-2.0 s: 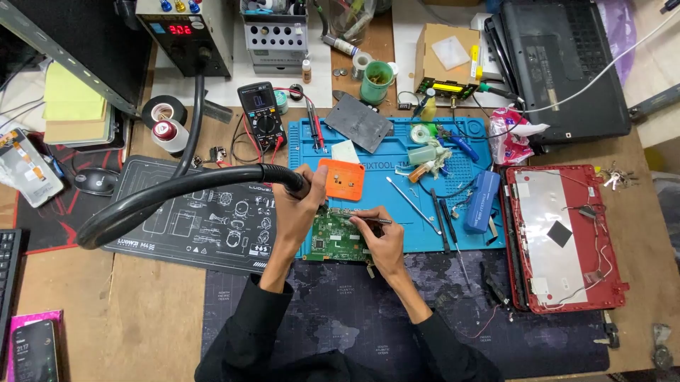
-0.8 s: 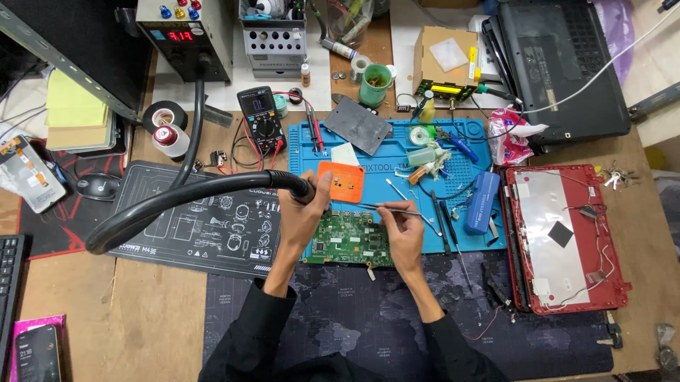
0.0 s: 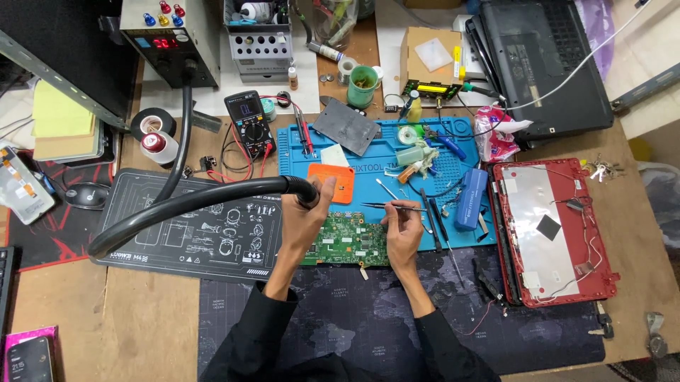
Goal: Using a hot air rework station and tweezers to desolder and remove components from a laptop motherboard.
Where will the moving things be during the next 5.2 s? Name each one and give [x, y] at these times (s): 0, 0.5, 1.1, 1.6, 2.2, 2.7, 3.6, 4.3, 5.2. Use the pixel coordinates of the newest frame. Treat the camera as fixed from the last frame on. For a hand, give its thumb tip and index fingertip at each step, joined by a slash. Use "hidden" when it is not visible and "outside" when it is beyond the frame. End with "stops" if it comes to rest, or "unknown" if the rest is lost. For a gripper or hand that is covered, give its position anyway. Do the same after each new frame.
metal tweezers: [395, 207] [392, 207] [393, 208] [386, 214] [355, 240] stops
right hand: [390, 205]/[391, 205] [389, 204]/[391, 205] [388, 205]/[391, 206] [378, 211]/[382, 213] [340, 228]/[346, 232] stops

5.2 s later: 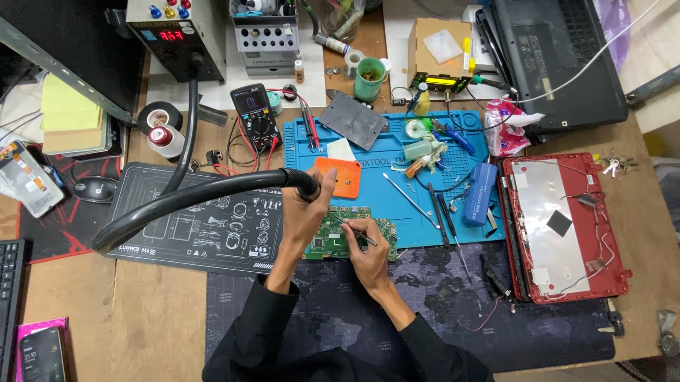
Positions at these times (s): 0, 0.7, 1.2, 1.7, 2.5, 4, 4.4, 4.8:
black hot air wand with hose: [306, 186] [305, 186] [305, 186] [303, 186] [299, 186] [235, 213] [230, 204] [222, 203]
metal tweezers: [359, 233] [365, 218] [363, 218] [362, 218] [364, 217] [401, 206] [380, 196] [356, 191]
left hand: [337, 172]/[322, 202] [335, 172]/[321, 202] [335, 172]/[320, 201] [334, 172]/[320, 202] [332, 171]/[322, 202] [212, 186]/[223, 211] [205, 181]/[216, 204] [194, 181]/[207, 204]
right hand: [343, 224]/[350, 228] [350, 217]/[354, 216] [349, 216]/[353, 216] [349, 216]/[353, 216] [353, 215]/[356, 214] [396, 208]/[399, 204] [374, 199]/[375, 195] [347, 195]/[352, 191]

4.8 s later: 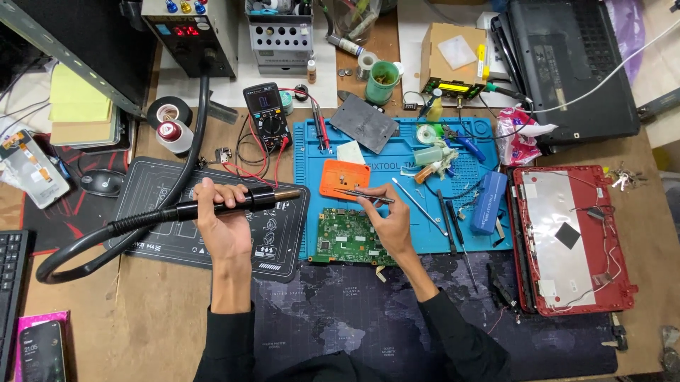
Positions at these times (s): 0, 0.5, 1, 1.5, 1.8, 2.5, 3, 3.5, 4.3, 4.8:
black hot air wand with hose: [232, 203] [228, 195] [229, 197] [229, 197] [228, 198] [280, 200] [300, 185] [313, 182] stops
metal tweezers: [365, 195] [359, 194] [359, 194] [352, 194] [355, 195] [367, 211] stops
left hand: [204, 180]/[216, 204] [188, 180]/[213, 195] [190, 182]/[215, 198] [189, 183]/[214, 199] [187, 184]/[212, 201] [272, 171]/[284, 199] [329, 166]/[320, 194] [349, 173]/[338, 199] [344, 172]/[331, 197] [344, 171]/[332, 197]
right hand: [356, 199]/[362, 196] [350, 197]/[356, 192] [349, 197]/[354, 193] [344, 196]/[348, 195] [347, 197]/[352, 194] [364, 213]/[363, 210] stops

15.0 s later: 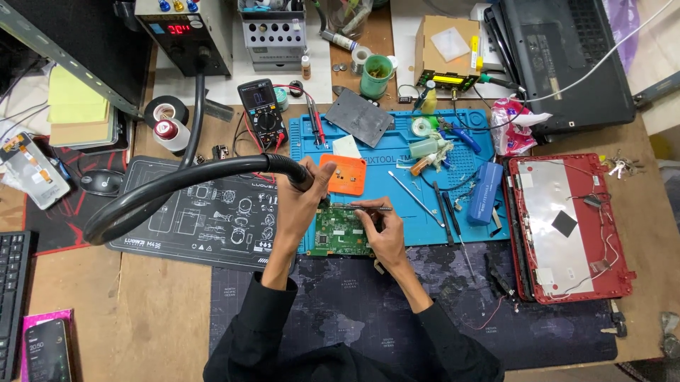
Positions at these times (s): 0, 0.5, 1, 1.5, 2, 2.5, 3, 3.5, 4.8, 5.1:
black hot air wand with hose: [300, 177] [287, 187] [231, 199] [255, 206] [252, 206] [226, 208] [223, 212] [262, 204] [230, 200] [228, 200]
metal tweezers: [362, 207] [387, 208] [413, 208] [410, 213] [410, 214] [405, 213] [403, 211] [404, 211] [358, 187] [354, 185]
left hand: [334, 164]/[323, 191] [296, 155]/[296, 184] [213, 177]/[227, 199] [249, 187]/[254, 209] [246, 189]/[250, 211] [207, 192]/[216, 215] [205, 194]/[215, 217] [249, 185]/[255, 209] [211, 180]/[221, 204] [210, 181]/[219, 205]
right hand: [356, 211]/[358, 208] [381, 207]/[382, 206] [408, 207]/[413, 209] [405, 212]/[410, 212] [403, 210]/[402, 207] [400, 211]/[399, 205] [399, 211]/[397, 206] [399, 210]/[399, 203] [356, 188]/[357, 186] [353, 186]/[353, 185]

